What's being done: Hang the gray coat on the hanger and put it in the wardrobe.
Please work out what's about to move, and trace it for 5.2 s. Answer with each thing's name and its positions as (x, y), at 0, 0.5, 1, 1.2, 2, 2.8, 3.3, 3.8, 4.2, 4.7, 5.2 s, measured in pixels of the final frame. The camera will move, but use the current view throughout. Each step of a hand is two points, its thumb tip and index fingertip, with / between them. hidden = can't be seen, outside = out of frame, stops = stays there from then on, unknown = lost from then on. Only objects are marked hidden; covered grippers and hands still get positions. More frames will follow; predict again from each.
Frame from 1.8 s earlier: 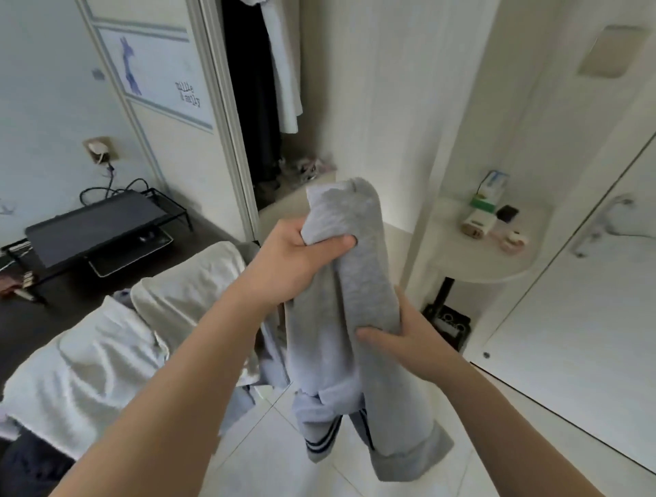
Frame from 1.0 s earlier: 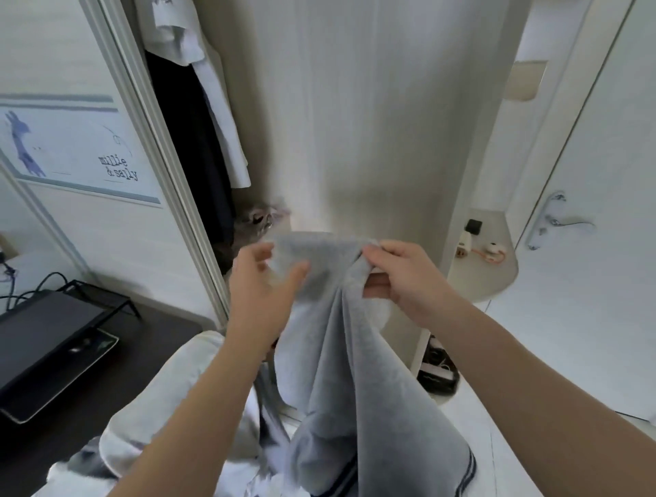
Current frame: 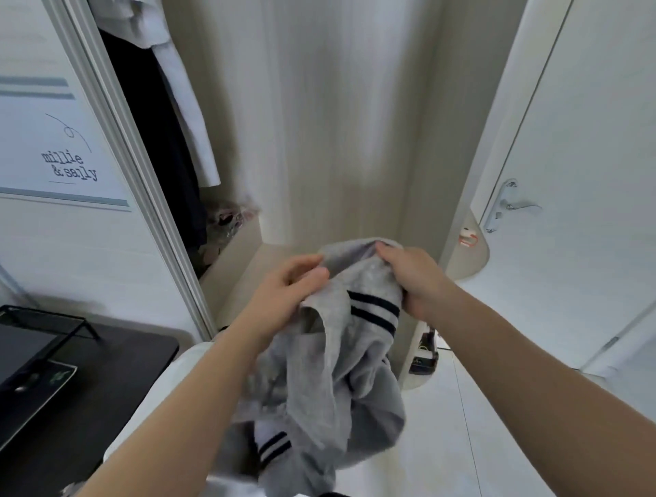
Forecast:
gray zip coat with dark stripes: (328, 369) (340, 360) (319, 361) (310, 365) (354, 382) (322, 406) (329, 411) (320, 406) (344, 404) (332, 366) (286, 174)
left hand: (326, 270)/(327, 261) (291, 266)/(299, 280) (333, 253)/(332, 263) (299, 254)/(306, 270) (297, 342)/(306, 350) (268, 335)/(275, 343) unknown
right hand: (372, 246)/(364, 257) (364, 233)/(362, 237) (360, 283)/(373, 297) (354, 262)/(344, 285) (384, 242)/(364, 266) (367, 327)/(361, 337) (389, 329)/(378, 330) (387, 353)/(368, 348) (381, 311)/(363, 331) (393, 272)/(386, 275) outside

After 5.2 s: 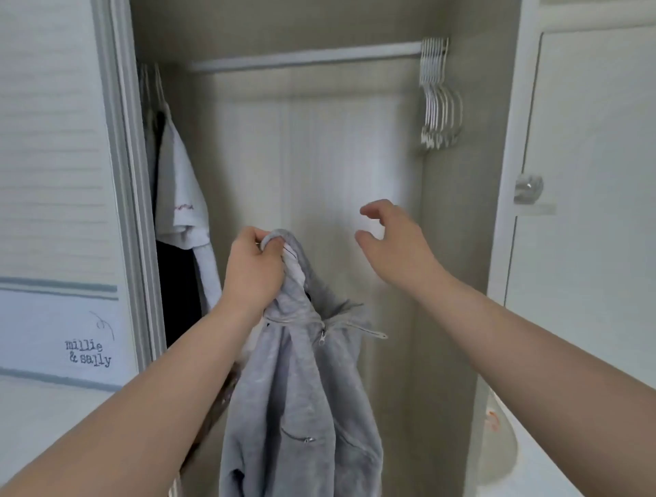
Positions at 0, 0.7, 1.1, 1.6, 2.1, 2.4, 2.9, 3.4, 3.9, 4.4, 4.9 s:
gray zip coat with dark stripes: (302, 389) (314, 227) (315, 222) (318, 223) (324, 281) (338, 367) outside outside hidden hidden hidden
white wire hanger: hidden hidden (418, 96) (407, 65) (389, 107) (424, 250) outside outside outside outside outside
left hand: (275, 238)/(278, 244) (285, 127)/(288, 134) (293, 130)/(295, 137) (290, 115)/(295, 123) (290, 151)/(294, 158) (307, 233)/(308, 241) (396, 398)/(400, 405) outside outside outside outside
right hand: (359, 231)/(360, 210) (420, 93)/(422, 77) (433, 79)/(433, 73) (415, 58)/(427, 50) (436, 143)/(435, 145) (463, 174)/(437, 194) outside outside outside outside outside

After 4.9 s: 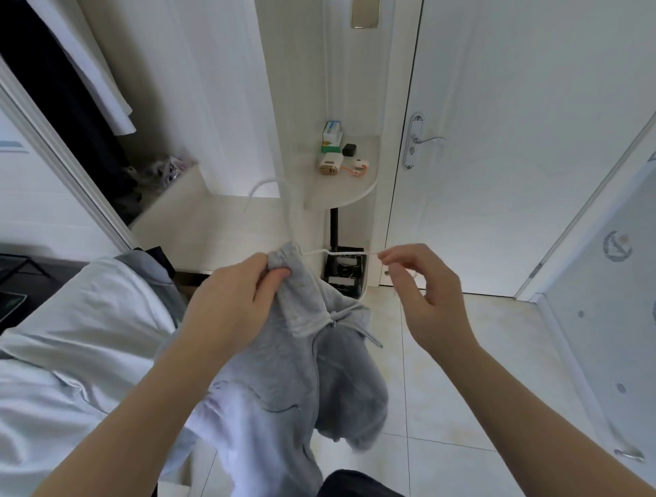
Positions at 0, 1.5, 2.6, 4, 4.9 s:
gray zip coat with dark stripes: (287, 379) (278, 388) (312, 370) (291, 346) (274, 333)
white wire hanger: (308, 272) (246, 301) (302, 271) (328, 245) (257, 225)
left hand: (289, 269)/(268, 290) (222, 302)/(212, 329) (287, 278)/(281, 297) (248, 262)/(252, 251) (191, 246)/(211, 229)
right hand: (395, 267)/(381, 265) (370, 325)/(372, 321) (324, 267)/(320, 269) (338, 235)/(357, 261) (380, 246)/(386, 252)

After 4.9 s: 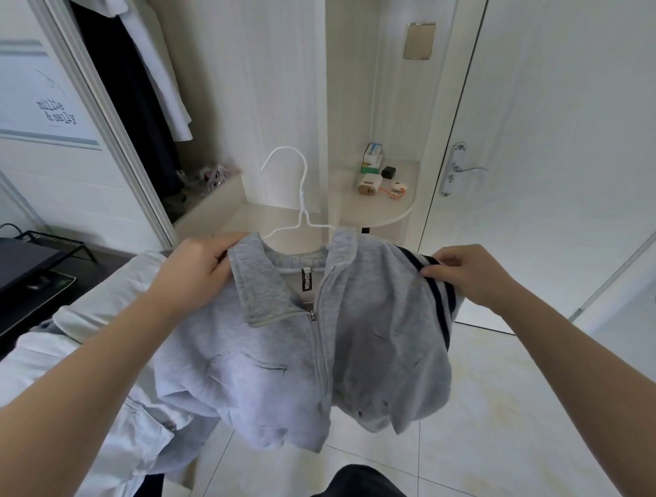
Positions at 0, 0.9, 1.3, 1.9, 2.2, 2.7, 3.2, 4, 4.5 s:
gray zip coat with dark stripes: (308, 343) (330, 331) (325, 324) (323, 337) (329, 324) (326, 292) (298, 213) (174, 62) outside
white wire hanger: (303, 236) (316, 215) (352, 217) (362, 197) (355, 191) (331, 150) (243, 11) outside outside
left hand: (242, 249)/(260, 236) (246, 232)/(257, 214) (274, 230)/(272, 240) (299, 203)/(301, 203) (268, 204)/(275, 213) (256, 159)/(257, 180) (225, 90)/(231, 93) (192, 30)/(176, 22) outside
right hand: (420, 270)/(426, 277) (420, 240)/(424, 225) (408, 232)/(407, 251) (412, 227)/(408, 244) (437, 186)/(433, 207) (417, 213)/(426, 234) (316, 116)/(307, 121) outside outside

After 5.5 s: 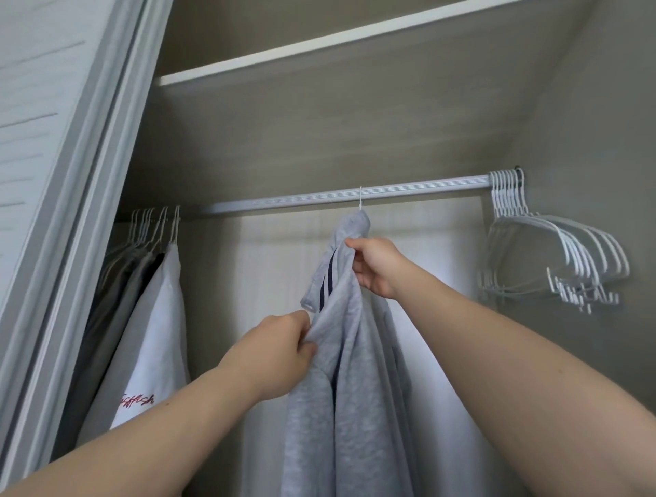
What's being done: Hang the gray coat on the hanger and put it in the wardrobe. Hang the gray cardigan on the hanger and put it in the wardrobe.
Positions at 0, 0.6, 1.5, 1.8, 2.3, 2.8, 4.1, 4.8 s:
gray zip coat with dark stripes: (348, 369) (340, 431) (193, 405) (169, 398) (163, 407) outside hidden hidden
white wire hanger: (360, 215) (348, 224) (220, 231) (192, 233) (187, 234) (162, 239) hidden hidden
left hand: (311, 339)/(298, 344) (311, 400)/(301, 389) (181, 372)/(171, 381) (174, 369)/(171, 371) (149, 389)/(149, 383) outside unknown
right hand: (346, 246)/(342, 249) (324, 264)/(325, 266) (230, 270)/(227, 281) (201, 272)/(198, 280) (185, 274)/(194, 269) (151, 410)/(185, 357) unknown

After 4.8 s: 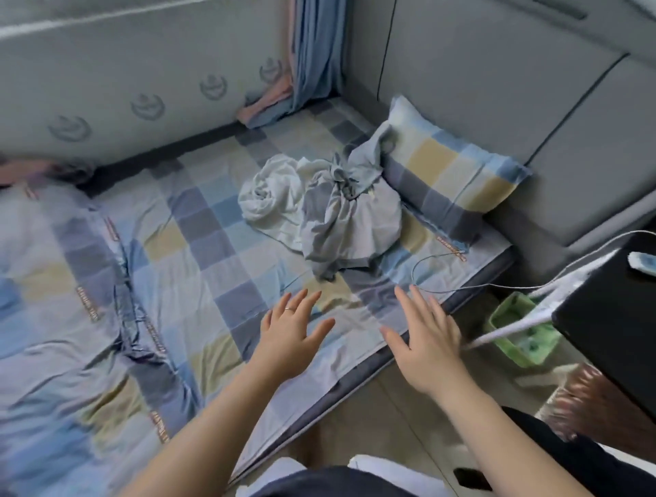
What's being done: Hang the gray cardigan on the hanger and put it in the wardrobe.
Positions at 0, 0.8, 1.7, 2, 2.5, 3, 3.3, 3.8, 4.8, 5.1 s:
light gray cardigan with darker trim: (348, 227) (348, 227) (357, 254) (351, 284) (332, 281) (306, 317) (314, 302) (414, 408) hidden hidden
left hand: (330, 315)/(317, 287) (332, 263)/(315, 252) (341, 308)/(348, 308) (328, 341)/(336, 342) (314, 265)/(305, 278) (302, 296)/(307, 286) (306, 305)/(320, 299) (376, 443)/(407, 447) unknown
right hand: (385, 322)/(399, 283) (356, 257)/(356, 241) (336, 244)/(354, 238) (346, 269)/(346, 266) (334, 269)/(328, 270) (325, 336)/(315, 342) (372, 308)/(385, 276) (522, 416)/(516, 388) unknown

